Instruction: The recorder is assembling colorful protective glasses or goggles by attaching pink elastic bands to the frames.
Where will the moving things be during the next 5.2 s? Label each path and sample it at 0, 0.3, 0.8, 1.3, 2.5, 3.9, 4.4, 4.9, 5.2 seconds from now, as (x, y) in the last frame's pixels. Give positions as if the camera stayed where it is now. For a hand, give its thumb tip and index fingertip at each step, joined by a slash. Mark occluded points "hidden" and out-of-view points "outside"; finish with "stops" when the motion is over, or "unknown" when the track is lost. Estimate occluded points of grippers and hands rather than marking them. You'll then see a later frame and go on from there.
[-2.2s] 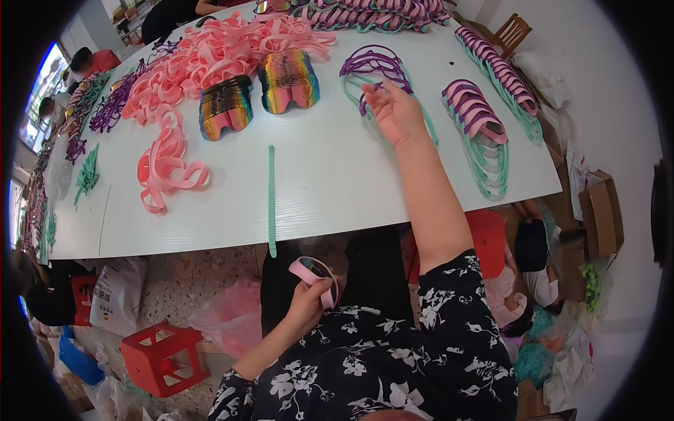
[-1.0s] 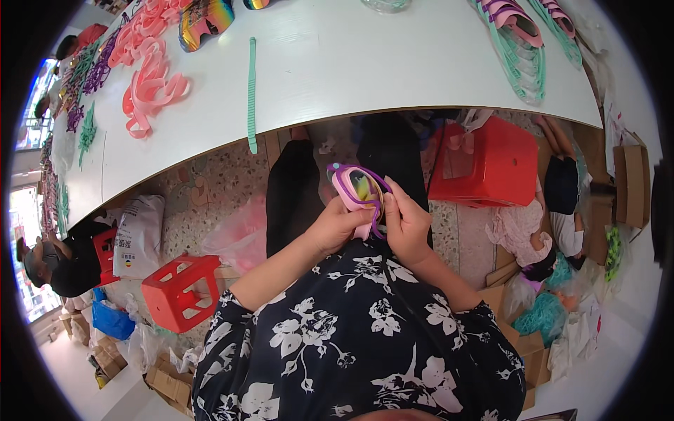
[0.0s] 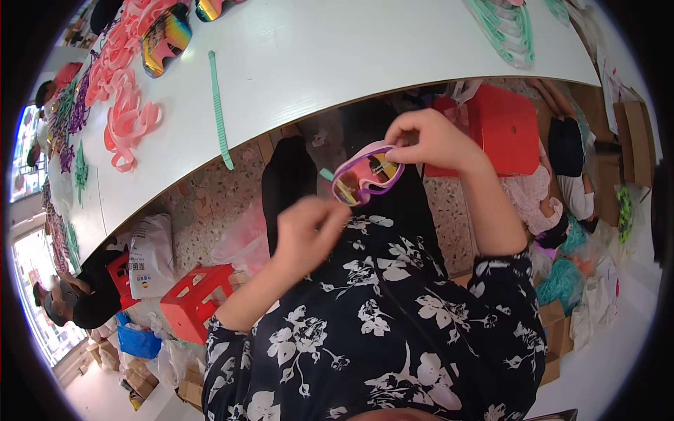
mirrored goggle lens with pink seal: (368, 174) (382, 184) (384, 188) (387, 191) (385, 191) (384, 188) (381, 197) (366, 182) (379, 186)
purple goggle frame with green strap: (368, 178) (385, 187) (385, 185) (388, 189) (388, 188) (385, 185) (383, 195) (365, 184) (377, 187)
left hand: (350, 220)/(342, 193) (388, 171)/(373, 145) (387, 181)/(381, 157) (392, 187)/(386, 160) (375, 179)/(375, 177) (376, 197)/(362, 197) (375, 190)/(366, 181) (337, 165)/(339, 158) (358, 172)/(360, 159)
right hand: (390, 159)/(388, 149) (380, 161)/(376, 152) (398, 185)/(400, 178) (399, 188)/(394, 168) (397, 177)/(395, 171) (388, 196)/(399, 171) (394, 190)/(372, 172) (366, 212)/(386, 168) (389, 189)/(393, 170)

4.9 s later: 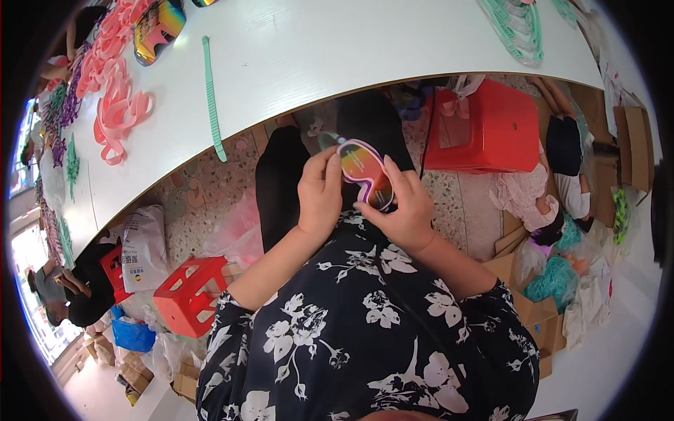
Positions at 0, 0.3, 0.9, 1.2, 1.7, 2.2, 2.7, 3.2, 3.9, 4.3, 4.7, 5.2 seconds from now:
mirrored goggle lens with pink seal: (365, 175) (379, 180) (389, 189) (389, 199) (386, 201) (381, 187) (373, 183) (356, 193) (364, 192) (367, 197) stops
purple goggle frame with green strap: (364, 177) (377, 181) (388, 186) (389, 194) (386, 196) (380, 184) (372, 183) (356, 195) (364, 193) (367, 198) stops
left hand: (335, 157)/(337, 149) (358, 164)/(359, 151) (379, 168)/(376, 167) (382, 184)/(380, 181) (381, 185)/(376, 183) (365, 184)/(359, 184) (364, 186)/(354, 180) (352, 200)/(351, 162) (359, 201)/(344, 172) (356, 224)/(350, 199) (357, 227)/(351, 206) (362, 216)/(352, 185)
right hand: (364, 205)/(387, 161) (389, 183)/(393, 163) (394, 170)/(395, 169) (395, 193)/(388, 183) (391, 193)/(385, 181) (383, 201)/(388, 164) (371, 188)/(372, 155) (368, 183)/(365, 165) (373, 206)/(378, 171) (375, 213)/(374, 187) (373, 218)/(376, 192) (366, 214)/(369, 184)

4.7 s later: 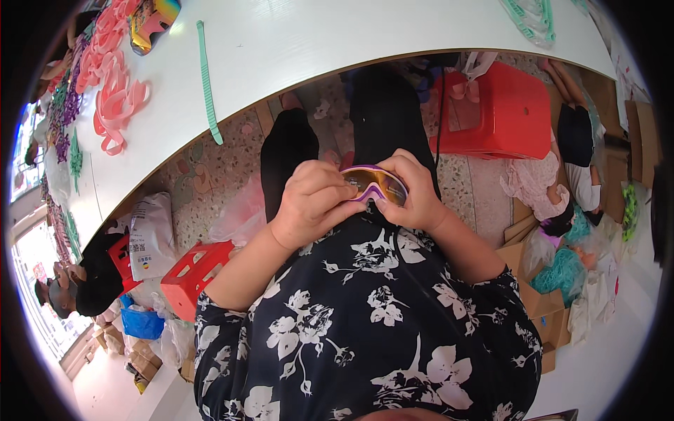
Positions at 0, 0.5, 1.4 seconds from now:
left hand: (361, 211)/(354, 189) (367, 200)/(356, 167) (357, 176)/(353, 165)
right hand: (378, 202)/(381, 175) (370, 198)/(373, 167) (367, 199)/(363, 168)

